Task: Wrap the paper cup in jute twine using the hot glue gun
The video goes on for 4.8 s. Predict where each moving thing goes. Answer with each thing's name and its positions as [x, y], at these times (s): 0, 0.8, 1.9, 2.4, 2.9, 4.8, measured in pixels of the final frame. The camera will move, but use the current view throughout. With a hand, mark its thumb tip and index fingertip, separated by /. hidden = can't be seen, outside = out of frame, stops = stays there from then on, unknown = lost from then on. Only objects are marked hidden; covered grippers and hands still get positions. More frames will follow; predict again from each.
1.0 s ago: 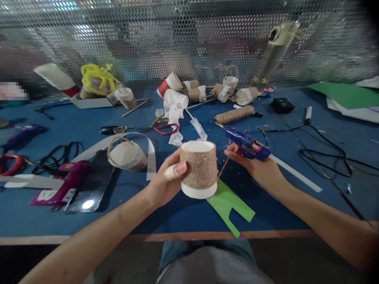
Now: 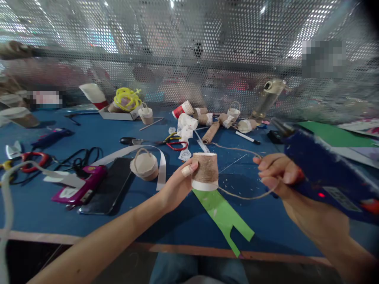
twine-wrapped paper cup: [205, 171] [198, 168] stops
blue hot glue gun: [332, 177] [271, 180] [245, 205] [246, 202] [246, 205] hidden
left hand: [197, 161]/[209, 159] [195, 158]/[202, 158] [199, 163]/[200, 157] [196, 162]/[199, 154] [196, 161]/[200, 155] [190, 157]/[195, 157]
right hand: [264, 172]/[279, 184] [246, 179]/[255, 185] [236, 203]/[246, 202] [238, 199]/[249, 200] [237, 201]/[249, 203] unknown

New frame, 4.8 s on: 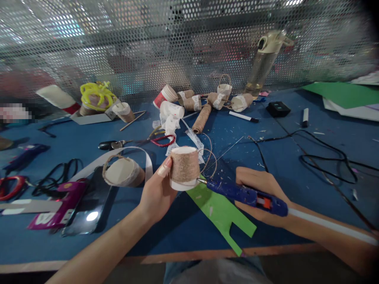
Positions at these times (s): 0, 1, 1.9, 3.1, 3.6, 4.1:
twine-wrapped paper cup: [184, 168] [183, 169] [190, 168] [193, 169] [198, 173] [196, 172]
blue hot glue gun: hidden [247, 196] [250, 204] [263, 180] [246, 186] [243, 187]
left hand: [173, 156]/[179, 154] [169, 156]/[177, 151] [178, 159]/[186, 151] [184, 158]/[192, 155] [192, 163]/[196, 159] [191, 162]/[194, 158]

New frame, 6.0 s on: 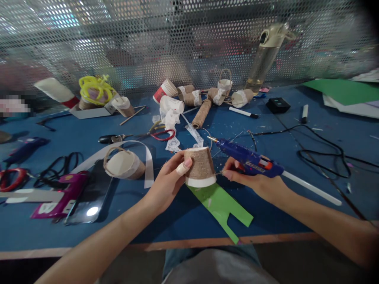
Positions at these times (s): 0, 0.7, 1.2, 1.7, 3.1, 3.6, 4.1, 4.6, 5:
twine-wrapped paper cup: [200, 166] [203, 168] [204, 170] [202, 168] [201, 169] [186, 159] [183, 158] stops
blue hot glue gun: [249, 159] [245, 158] [243, 158] [243, 158] [241, 160] [243, 167] [248, 182] stops
left hand: [192, 158]/[196, 155] [193, 164]/[198, 153] [194, 165]/[199, 154] [198, 169]/[200, 154] [198, 171]/[201, 156] [182, 153]/[192, 151] [179, 155]/[182, 140] [182, 156]/[184, 144] [181, 155]/[184, 145]
right hand: [221, 172]/[231, 173] [222, 172]/[228, 173] [221, 175]/[233, 170] [219, 176]/[232, 169] [218, 177]/[230, 170] [220, 178]/[227, 174] [230, 186]/[239, 189] [231, 187]/[246, 188] [232, 186]/[246, 186]

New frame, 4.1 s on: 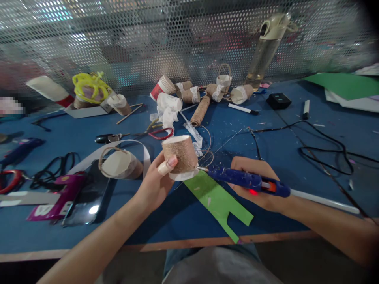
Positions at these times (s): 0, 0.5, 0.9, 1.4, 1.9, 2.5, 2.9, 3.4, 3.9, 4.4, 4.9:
twine-wrapped paper cup: [181, 158] [181, 157] [180, 156] [183, 156] [181, 156] [185, 158] [195, 165] [194, 163] [197, 166] [201, 168] [202, 168]
blue hot glue gun: [248, 181] [246, 183] [245, 183] [247, 186] [247, 179] [258, 164] [245, 166] [252, 156] [244, 154] [243, 155] [243, 158]
left hand: [176, 155]/[180, 139] [179, 156]/[182, 142] [178, 154]/[182, 144] [178, 154]/[182, 144] [173, 152]/[182, 148] [175, 155]/[186, 149] [190, 162]/[197, 154] [187, 160]/[194, 153] [189, 164]/[197, 153] [192, 169]/[199, 155] [194, 166]/[203, 157]
right hand: [230, 185]/[239, 189] [230, 186]/[246, 187] [231, 185]/[246, 186] [230, 188]/[247, 189] [234, 184]/[249, 187] [231, 168]/[242, 172] [220, 178]/[225, 167] [223, 172]/[236, 174] [221, 170]/[234, 170] [220, 171]/[233, 171] [218, 170]/[230, 170]

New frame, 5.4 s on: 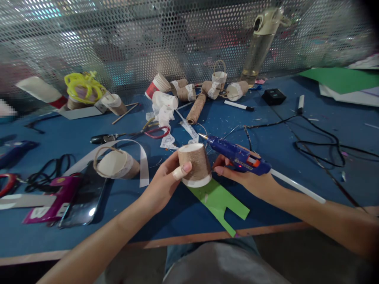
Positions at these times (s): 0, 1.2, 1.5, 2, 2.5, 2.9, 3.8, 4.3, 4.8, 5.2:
twine-wrapped paper cup: [195, 165] [181, 154] [179, 157] [179, 157] [180, 157] [178, 156] [177, 156] [183, 157] [187, 158] [191, 162]
blue hot glue gun: [238, 156] [259, 165] [254, 170] [246, 184] [244, 186] [242, 183] [242, 176] [245, 162] [241, 154] [239, 150]
left hand: [191, 163]/[195, 152] [166, 145]/[181, 142] [167, 146]/[181, 141] [169, 151]/[178, 138] [173, 152]/[176, 137] [171, 151]/[175, 138] [164, 149]/[176, 143] [174, 150]/[184, 142] [178, 153]/[187, 144] [183, 157]/[191, 147]
right hand: [213, 170]/[226, 166] [229, 178]/[240, 171] [227, 175]/[236, 176] [228, 187]/[242, 186] [229, 187]/[243, 184] [230, 182]/[243, 182] [231, 178]/[244, 180] [219, 176]/[222, 163] [213, 171]/[230, 167] [215, 168]/[227, 165]

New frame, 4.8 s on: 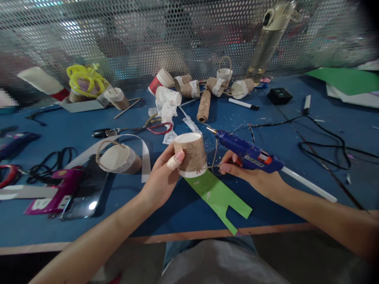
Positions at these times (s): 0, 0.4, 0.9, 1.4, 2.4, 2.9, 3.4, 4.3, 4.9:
twine-wrapped paper cup: [191, 155] [195, 158] [201, 162] [202, 165] [182, 157] [180, 146] [177, 149] [180, 149] [183, 151]
blue hot glue gun: [246, 152] [244, 149] [243, 149] [241, 152] [244, 146] [295, 153] [257, 159] [246, 181] [246, 183]
left hand: [182, 149]/[191, 140] [187, 153]/[195, 144] [192, 159]/[200, 146] [192, 164]/[200, 146] [164, 146]/[186, 142] [164, 136]/[181, 132] [166, 141]/[179, 137] [172, 147]/[178, 134] [172, 144]/[184, 139]
right hand: [217, 168]/[234, 165] [219, 165]/[231, 163] [219, 169]/[232, 164] [217, 170]/[229, 165] [221, 158]/[231, 155] [242, 157]/[257, 161] [229, 165]/[240, 167] [231, 182]/[247, 182] [230, 185]/[248, 184]

